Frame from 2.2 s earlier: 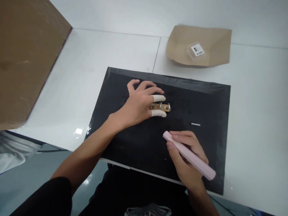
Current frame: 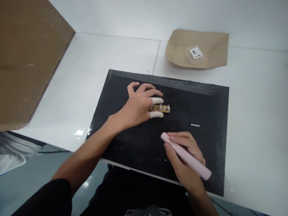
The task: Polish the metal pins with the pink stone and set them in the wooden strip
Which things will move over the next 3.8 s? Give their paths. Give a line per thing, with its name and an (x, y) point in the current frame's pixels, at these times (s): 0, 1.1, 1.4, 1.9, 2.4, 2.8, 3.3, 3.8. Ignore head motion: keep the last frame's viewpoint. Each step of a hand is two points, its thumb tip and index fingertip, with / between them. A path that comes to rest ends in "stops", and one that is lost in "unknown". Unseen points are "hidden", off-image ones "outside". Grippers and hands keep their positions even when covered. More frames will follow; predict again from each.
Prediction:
pink polishing stone: (186, 156) (186, 156) (186, 156) (185, 156) (185, 156) (187, 156) (194, 152) (183, 146)
left hand: (161, 114)/(161, 105) (164, 112)/(163, 103) (164, 115)/(163, 103) (164, 112)/(162, 103) (148, 97)/(151, 85) (138, 121)/(135, 99) (138, 110)/(141, 103) (140, 107)/(143, 103)
right hand: (167, 143)/(169, 140) (167, 143)/(168, 140) (167, 144)/(168, 141) (167, 143)/(167, 140) (167, 143)/(168, 141) (168, 144)/(169, 141) (175, 140)/(177, 138) (168, 135)/(168, 133)

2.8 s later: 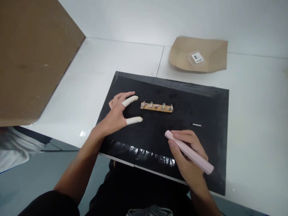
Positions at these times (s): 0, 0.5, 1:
pink polishing stone: (189, 152) (195, 149) (185, 143)
left hand: (142, 119)/(139, 99) (142, 109)/(145, 102) (144, 106)/(146, 103)
right hand: (170, 141)/(172, 138) (178, 137)/(179, 135) (170, 133)/(171, 131)

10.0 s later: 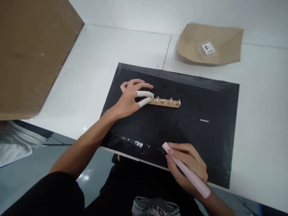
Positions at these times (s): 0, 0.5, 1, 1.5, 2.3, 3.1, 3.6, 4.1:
pink polishing stone: (186, 170) (178, 170) (179, 171) (176, 171) (172, 166) stops
small silvery pin: (158, 99) (158, 99) (158, 99) (157, 100) (158, 98) (158, 101) (149, 121) (145, 124)
left hand: (150, 99)/(152, 99) (150, 103)/(152, 101) (151, 111)/(155, 94) (156, 105)/(155, 101) (156, 100)/(156, 100) (153, 100)/(156, 101) (144, 119)/(146, 122) (144, 122)/(145, 123)
right hand: (169, 153)/(167, 152) (165, 152)/(162, 152) (167, 155)/(165, 153) (164, 156)/(162, 154) (163, 156)/(160, 152) (163, 156)/(159, 151) stops

